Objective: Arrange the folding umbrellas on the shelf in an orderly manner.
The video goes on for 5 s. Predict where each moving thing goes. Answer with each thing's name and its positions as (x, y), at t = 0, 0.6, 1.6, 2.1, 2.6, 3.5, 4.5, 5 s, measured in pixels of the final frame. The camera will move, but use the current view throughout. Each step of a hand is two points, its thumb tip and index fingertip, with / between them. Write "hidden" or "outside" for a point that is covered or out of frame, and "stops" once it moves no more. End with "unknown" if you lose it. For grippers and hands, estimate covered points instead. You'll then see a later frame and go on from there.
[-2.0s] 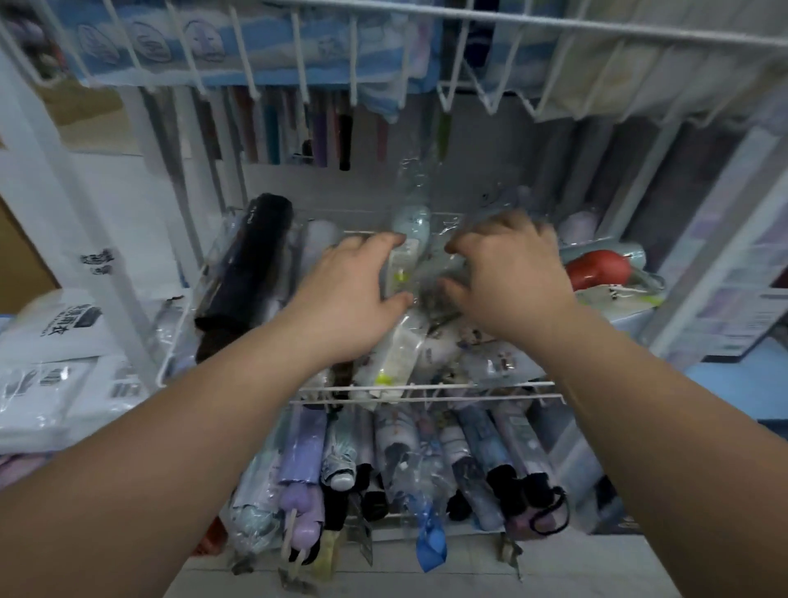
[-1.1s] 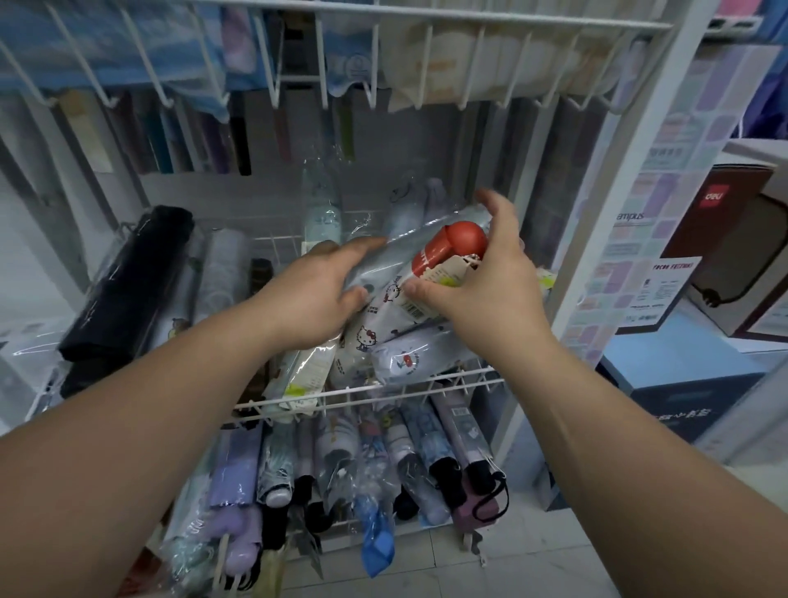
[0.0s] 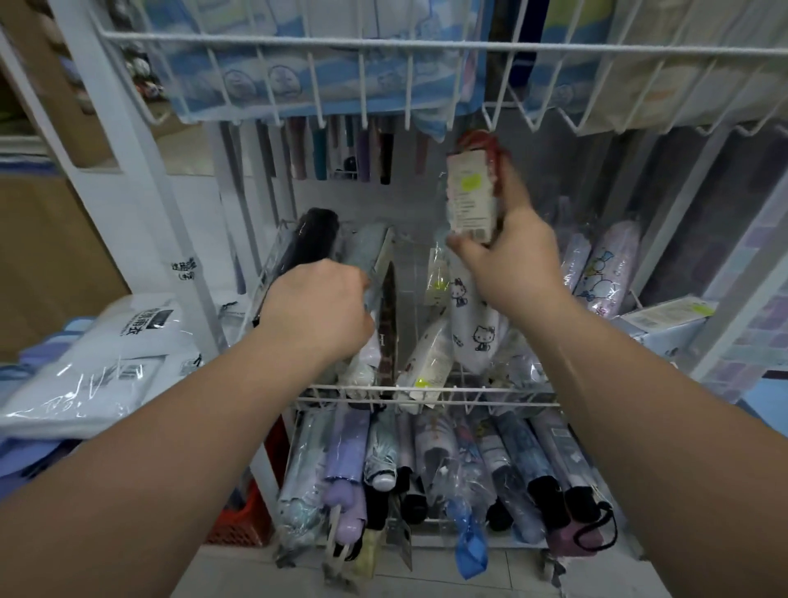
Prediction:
white Hello Kitty umbrella with red handle: (475, 265) (403, 326) (412, 309) (422, 299) (420, 285) stops
plain grey-blue umbrella: (362, 269) (337, 255) (330, 286) stops
slim mint green umbrella: (438, 261) (438, 261) (438, 261) (438, 261) (465, 271) (473, 278) (498, 287) (497, 302)
cream umbrella with small red prints: (433, 342) (433, 342) (469, 313) (518, 311) (520, 308) (523, 312) (531, 305) (523, 311)
left hand: (363, 305)/(363, 285) (364, 308)/(345, 278) (428, 375)/(427, 338) (428, 373)/(426, 347) (482, 283)/(470, 232) (451, 292)/(456, 277) (478, 342)/(494, 282) (473, 345)/(481, 325)
right hand: (451, 236)/(503, 154) (400, 284)/(407, 263) (456, 352)/(431, 320) (505, 301)/(503, 304) (492, 307)/(501, 298) (513, 302)/(514, 300) (518, 290)/(517, 287) (510, 300)/(510, 295)

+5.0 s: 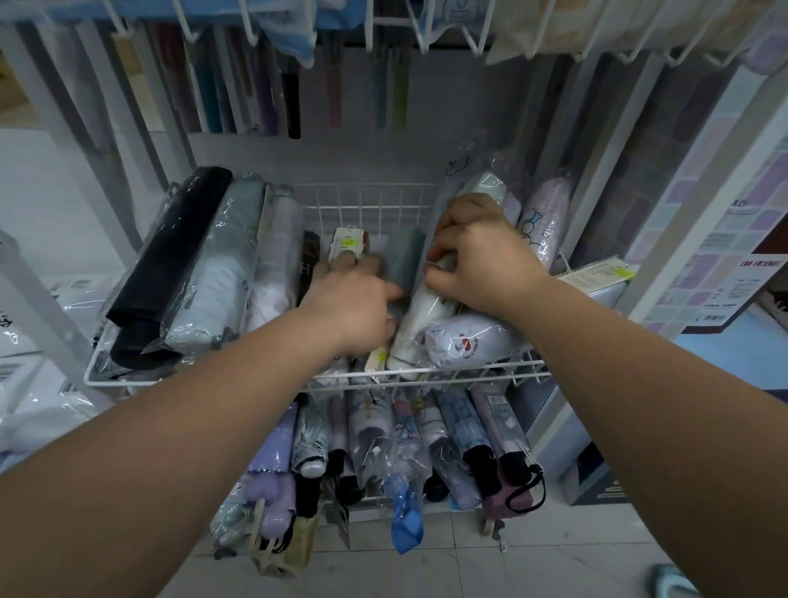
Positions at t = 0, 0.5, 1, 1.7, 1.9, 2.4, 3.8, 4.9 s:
plain grey-blue umbrella: (222, 266) (222, 266) (222, 266) (240, 202) (233, 211) (225, 246) (375, 274) (364, 236)
slim mint green umbrella: (400, 274) (351, 277) stops
cream umbrella with small red prints: (441, 281) (406, 276) (400, 286) (392, 275) (353, 276) (320, 289) (322, 263) (322, 263)
blue dog-print umbrella: (451, 197) (451, 197) (451, 197) (451, 197) (451, 197) (451, 197) (451, 197) (444, 221)
left hand: (396, 320)/(408, 297) (378, 314)/(379, 285) (339, 298)/(354, 273) (302, 285)/(296, 258) (271, 270)/(271, 242) (253, 279)/(237, 240) (354, 247)/(348, 210) (399, 297)/(392, 251)
right hand: (432, 269)/(433, 264) (390, 262)/(393, 263) (373, 281)/(399, 226) (375, 268)/(397, 200) (334, 276)/(349, 205) (296, 280)/(324, 234) (366, 225)/(389, 180) (429, 244)/(440, 235)

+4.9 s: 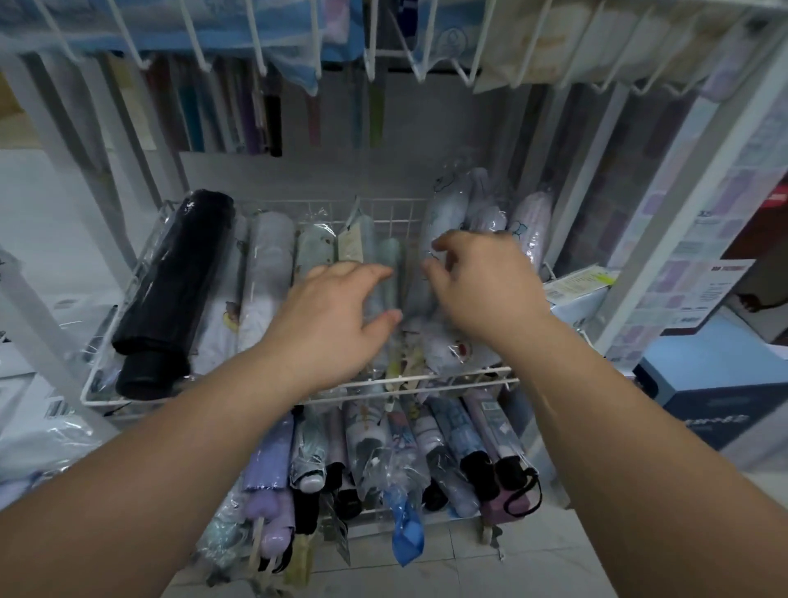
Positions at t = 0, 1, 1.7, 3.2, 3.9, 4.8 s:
light blue umbrella with red fruit prints: (554, 308) (487, 255) (290, 255) (238, 263) stops
pink checked cartoon umbrella with black handle: (529, 234) hidden (516, 266) (494, 259) (375, 267) (379, 282)
lavender dog-print umbrella with wrist strap: (488, 222) (488, 222) (488, 222) (482, 283) (333, 320) (320, 343)
blue dog-print umbrella: (441, 234) (473, 222) (473, 222) (443, 226) (321, 213) (300, 220)
white umbrella with black print: hidden hidden hidden hidden (452, 266) (462, 304)
left hand: (399, 307)/(390, 264) (441, 298)/(455, 244) (339, 300)/(316, 269) (464, 281)/(456, 228) (359, 276)/(339, 243) (416, 291)/(411, 273)
right hand: (426, 256)/(436, 247) (468, 315)/(491, 254) (465, 321)/(500, 280) (477, 283)/(537, 216) (357, 273)/(396, 220) (454, 273)/(447, 267)

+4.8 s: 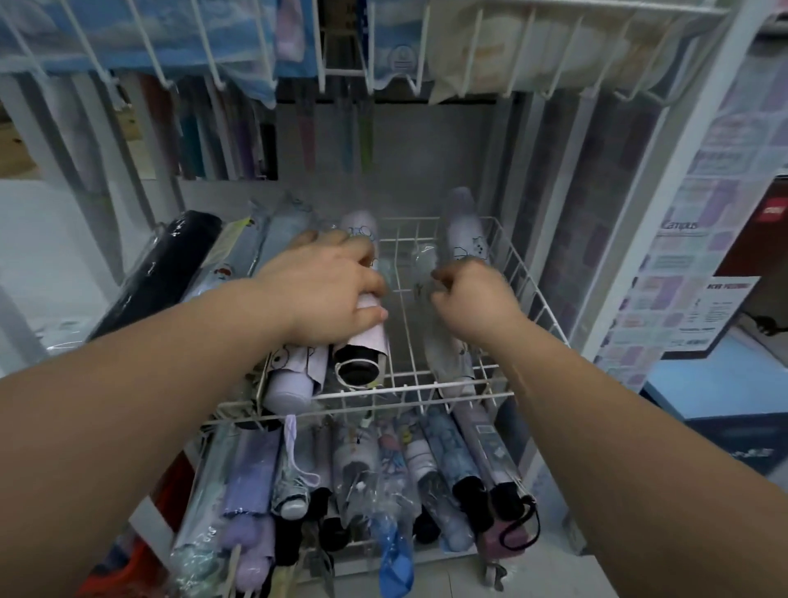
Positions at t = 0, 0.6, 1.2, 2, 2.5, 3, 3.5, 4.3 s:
pink checked cartoon umbrella with black handle: (361, 300) (325, 281) (326, 282) (327, 283) (326, 286) (334, 286) (465, 272) (441, 250)
pale lilac dog-print umbrella: (464, 247) (464, 247) (464, 247) (448, 268) (438, 316) (440, 282) stops
white umbrella with black print: (441, 321) (428, 313) (396, 315) (407, 279) stops
left hand: (391, 306)/(390, 289) (351, 337)/(349, 288) (353, 335)/(349, 287) (360, 334)/(356, 287) (361, 335)/(357, 286) (365, 329)/(341, 238) (375, 335)/(349, 247) (365, 346)/(358, 276)
right hand: (436, 290)/(431, 285) (436, 320)/(419, 290) (391, 337)/(405, 279) (449, 282)/(464, 229) (423, 325)/(442, 293) (332, 282)/(357, 245) (461, 278)/(472, 229) (446, 247)/(472, 213)

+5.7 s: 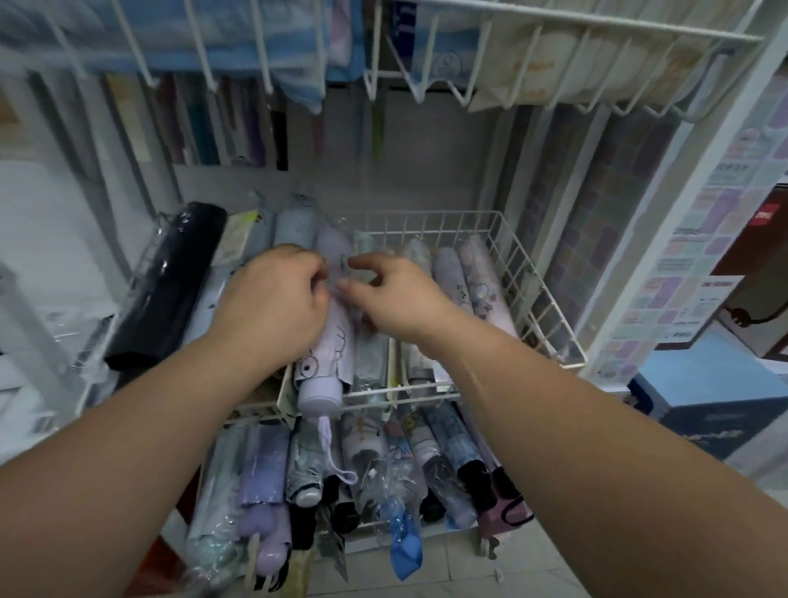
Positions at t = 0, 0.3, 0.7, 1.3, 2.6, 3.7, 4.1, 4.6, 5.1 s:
lavender dog-print umbrella with wrist strap: (329, 321) (319, 318) (374, 291) (512, 283) (508, 295) (510, 268) stops
blue dog-print umbrella: (293, 232) (293, 232) (293, 232) (293, 232) (293, 232) (293, 232) (267, 293) (288, 288) (451, 251)
left hand: (324, 282)/(319, 283) (280, 298)/(286, 271) (332, 291)/(338, 260) (487, 313)/(495, 269) (468, 322)/(497, 290) (262, 263)/(278, 245) (276, 305)/(281, 274) (317, 320)/(308, 259) (465, 317)/(433, 235)
right hand: (335, 283)/(346, 265) (279, 321)/(332, 272) (359, 287)/(376, 237) (502, 285)/(511, 253) (519, 314)/(492, 280) (327, 270)/(324, 253) (260, 282)/(304, 245) (284, 281)/(319, 234) (437, 260)/(442, 206)

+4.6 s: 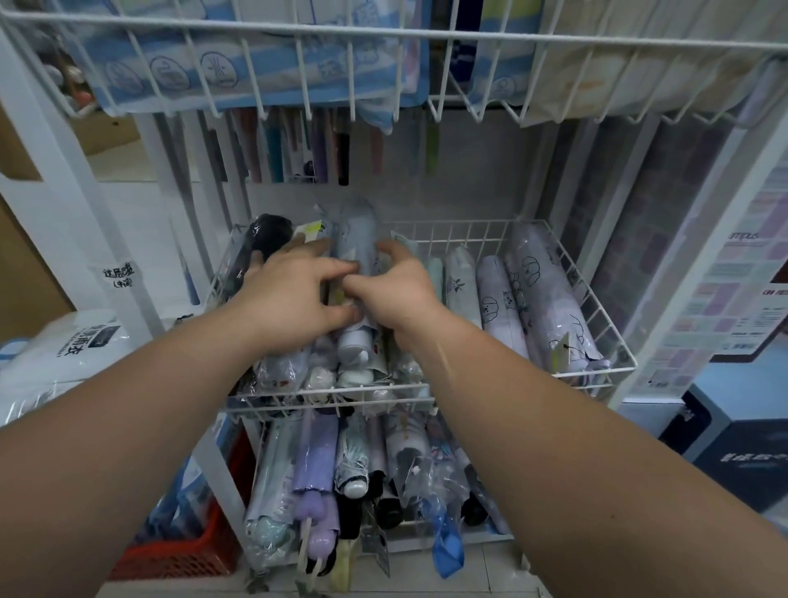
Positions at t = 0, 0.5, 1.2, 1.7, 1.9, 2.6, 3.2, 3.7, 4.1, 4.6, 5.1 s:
light blue umbrella with red fruit prints: (286, 358) (286, 358) (286, 358) (286, 358) (286, 358) (291, 308) (357, 275) (478, 308) (487, 310) (476, 302) (476, 302)
blue dog-print umbrella: (356, 284) (490, 252) (519, 281) (517, 299) (518, 301) (505, 251) stops
large black umbrella: (256, 249) (256, 249) (256, 249) (256, 249) (256, 249) (256, 249) (256, 249) (256, 249) (256, 249) (256, 249) (242, 287)
left hand: (375, 315)/(364, 263) (511, 317)/(479, 241) (540, 360)/(509, 288) (511, 344)/(507, 296) (516, 343)/(513, 292) (279, 281)/(290, 274) (347, 258)/(359, 234) (432, 322)/(438, 308) (433, 321)/(427, 303) (428, 317)/(431, 290) (264, 294)/(254, 284)
right hand: (343, 282)/(373, 241) (483, 264)/(488, 214) (526, 323)/(516, 251) (524, 313)/(505, 285) (533, 314)/(511, 292) (306, 285)/(322, 261) (349, 247)/(378, 205) (464, 293)/(461, 266) (463, 301)/(454, 290) (445, 287)/(440, 267) (282, 282)/(287, 265)

